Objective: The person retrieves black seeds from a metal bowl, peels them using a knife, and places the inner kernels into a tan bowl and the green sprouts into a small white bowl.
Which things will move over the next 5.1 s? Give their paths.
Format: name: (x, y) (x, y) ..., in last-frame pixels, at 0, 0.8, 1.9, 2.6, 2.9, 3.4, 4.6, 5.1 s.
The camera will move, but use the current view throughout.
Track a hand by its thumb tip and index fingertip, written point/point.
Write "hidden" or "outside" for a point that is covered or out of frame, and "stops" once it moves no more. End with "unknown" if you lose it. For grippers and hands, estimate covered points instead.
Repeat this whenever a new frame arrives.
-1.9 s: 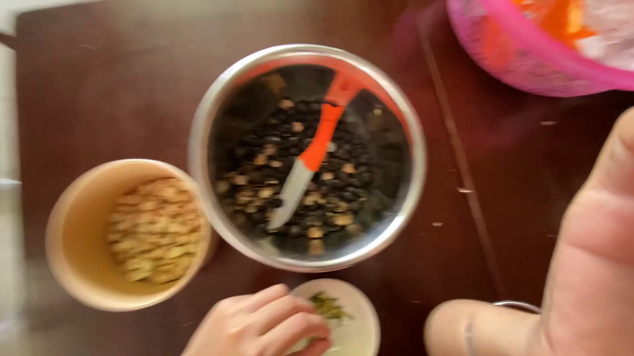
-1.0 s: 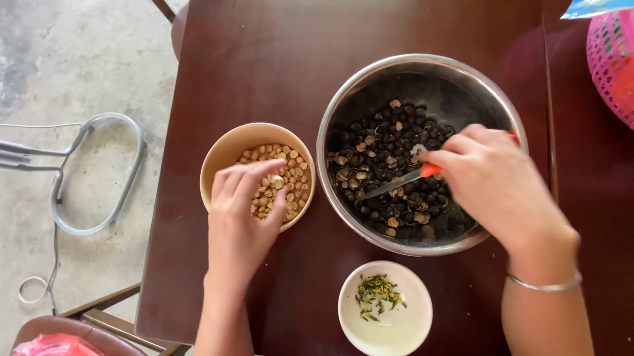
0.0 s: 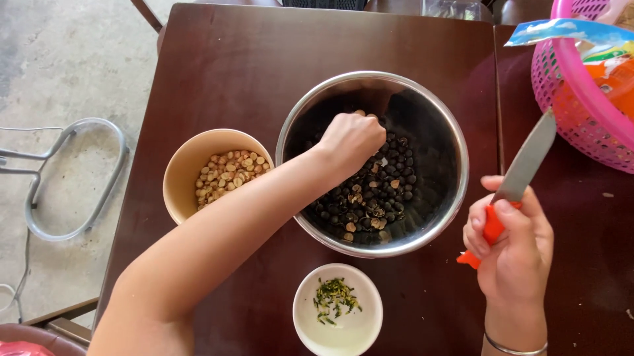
orange-handled paring knife: (509, 194) (375, 253) (508, 206) (508, 208) (479, 217) (408, 232) (480, 212) (467, 209)
black seed: hidden hidden hidden hidden (421, 184) (400, 229) (414, 239) (416, 249)
left hand: (361, 141)/(361, 140) (364, 250)/(376, 225) (376, 147)/(380, 146) (392, 148)/(386, 136) (411, 196)/(424, 175) (387, 230)/(400, 213) (400, 236)/(411, 203) (408, 256)/(420, 226)
right hand: (509, 204)/(488, 185) (405, 281)/(395, 243) (518, 217)/(492, 194) (513, 216)/(487, 196) (479, 234)/(464, 203) (421, 264)/(416, 228) (428, 248)/(430, 233) (422, 255)/(431, 234)

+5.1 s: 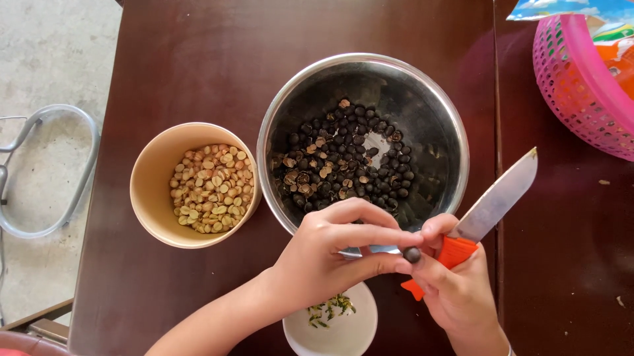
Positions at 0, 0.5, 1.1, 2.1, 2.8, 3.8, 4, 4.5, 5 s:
orange-handled paring knife: (471, 227) (465, 239) (405, 257) (425, 251) (402, 270) (414, 258) (403, 261) (404, 253) (421, 266)
black seed: (411, 254) (402, 241) (388, 242) (407, 242) (397, 247) (408, 246) (403, 236) (405, 235) (406, 247)
left hand: (403, 268)/(416, 236) (394, 254)/(404, 224) (381, 250)/(382, 231) (397, 254)/(401, 223) (371, 248)/(397, 233) (401, 253)/(410, 226) (383, 240)/(403, 220) (386, 242)/(400, 228) (400, 258)/(402, 234)
right hand: (417, 255)/(426, 233) (485, 252)/(420, 224) (414, 278)/(407, 235) (433, 279)/(423, 249) (406, 288)/(418, 257) (409, 284)/(425, 247) (402, 280)/(416, 241) (409, 280)/(421, 244) (414, 288)/(430, 258)

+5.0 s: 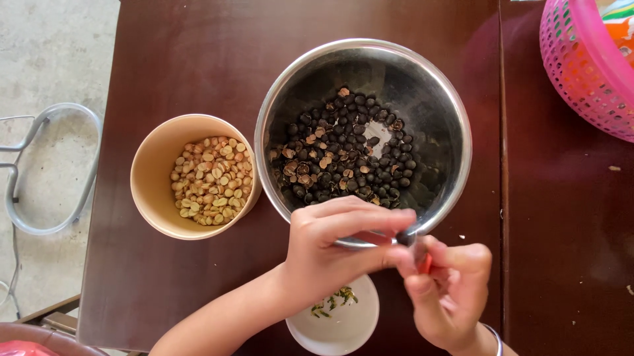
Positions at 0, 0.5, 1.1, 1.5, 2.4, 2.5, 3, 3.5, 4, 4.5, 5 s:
orange-handled paring knife: (422, 257) (458, 199) (512, 166) (433, 209) (445, 140) (436, 138) (428, 154) (443, 158) (422, 170) (375, 193) (375, 208)
black seed: (405, 237) (397, 228) (387, 217) (380, 209) (406, 176) (396, 179) (369, 155) (382, 177) (372, 172) (378, 177) (370, 181)
left hand: (399, 249)/(401, 224) (383, 265)/(411, 244) (419, 330)/(417, 328) (379, 228)/(392, 197) (393, 195)/(396, 167) (394, 194)/(396, 167) (365, 170)/(370, 142) (370, 186)/(376, 154) (364, 187)/(368, 156) (358, 196)/(358, 175) (356, 191)/(360, 161)
right hand: (414, 279)/(431, 249) (462, 220)/(466, 168) (539, 165)/(489, 137) (451, 221)/(421, 177) (428, 133)/(406, 110) (426, 131)/(399, 108) (406, 164)/(381, 154) (399, 176)/(385, 170) (449, 171)/(379, 149) (391, 213)/(387, 149) (384, 223)/(395, 178)

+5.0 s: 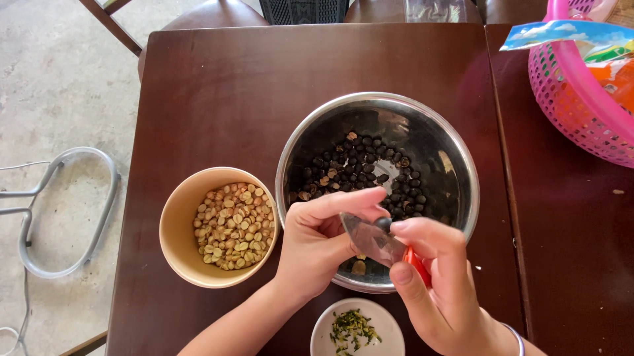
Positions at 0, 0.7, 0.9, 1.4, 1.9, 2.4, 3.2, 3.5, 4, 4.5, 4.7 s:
orange-handled paring knife: (390, 251) (392, 250) (390, 252) (387, 245) (400, 239) (420, 247) (390, 223) (392, 226) (392, 240) (387, 246) (385, 246)
black seed: (384, 225) (392, 233) (389, 233) (387, 227) (395, 230) (410, 251) hidden hidden (384, 219) (381, 225) (381, 226)
left hand: (371, 234)/(374, 206) (381, 244)/(376, 241) (378, 244)/(373, 241) (378, 242)/(376, 240) (387, 242)/(385, 233) (395, 254)/(397, 250) (380, 228)/(382, 204) (374, 221)/(383, 201) (375, 228)/(379, 216) (373, 234)/(367, 235) (375, 235)/(367, 236)
right hand: (400, 267)/(407, 222) (404, 272)/(405, 236) (403, 276)/(406, 243) (404, 268)/(407, 243) (422, 255)/(416, 233) (434, 266)/(420, 250) (403, 248)/(397, 193) (410, 251)/(411, 189) (408, 258)/(401, 209) (406, 268)/(399, 220) (404, 269)/(396, 220)

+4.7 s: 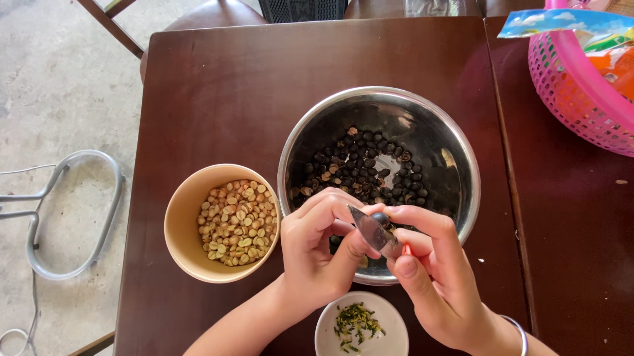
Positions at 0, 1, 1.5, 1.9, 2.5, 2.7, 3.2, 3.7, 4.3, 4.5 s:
orange-handled paring knife: (384, 239) (386, 231) (386, 228) (389, 231) (392, 235) (391, 232) (390, 237) (388, 231) (395, 253) (395, 251)
black seed: (379, 220) (384, 230) (376, 206) (378, 202) (388, 218) (385, 214) (383, 233) (379, 211) (375, 226) (376, 224)
left hand: (373, 228)/(365, 229) (381, 235)/(375, 227) (365, 216)/(373, 205) (370, 227)/(380, 210) (372, 226)/(376, 215) (368, 222)/(374, 213) (380, 248)/(368, 234) (361, 221)/(375, 200) (346, 231)/(364, 211) (349, 231)/(365, 208)
right hand: (403, 261)/(395, 214) (414, 257)/(393, 223) (404, 246)/(394, 190) (399, 246)/(396, 194) (406, 250)/(398, 198) (401, 249)/(399, 199) (411, 254)/(397, 223) (403, 255)/(395, 200) (401, 264)/(397, 217) (405, 262)/(396, 217)

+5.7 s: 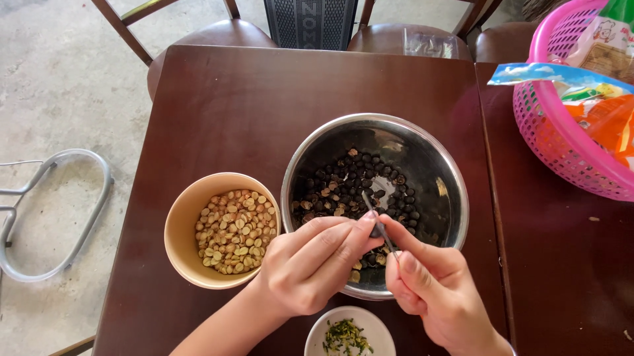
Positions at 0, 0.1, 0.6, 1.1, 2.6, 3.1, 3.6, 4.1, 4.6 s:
orange-handled paring knife: (390, 245) (393, 248) (402, 254) (426, 222) (412, 228) (426, 234) (421, 245) (415, 230) (426, 225)
black seed: (376, 229) (378, 225) (373, 229) (396, 239) (393, 259) (400, 272) (399, 271) (383, 240) (385, 252)
left hand: (374, 231)/(366, 213) (374, 227)/(367, 210) (369, 233)/(372, 207) (390, 249)/(390, 216) (378, 266)/(402, 245) (392, 277)/(408, 259) (395, 282)/(404, 259) (382, 259)/(391, 226) (370, 254)/(395, 241)
right hand: (408, 258)/(384, 221) (410, 250)/(382, 217) (421, 234)/(386, 233) (415, 244)/(395, 200) (406, 269)/(390, 220) (412, 282)/(409, 237) (400, 284)/(411, 248) (399, 248)/(379, 240) (397, 260)/(395, 251)

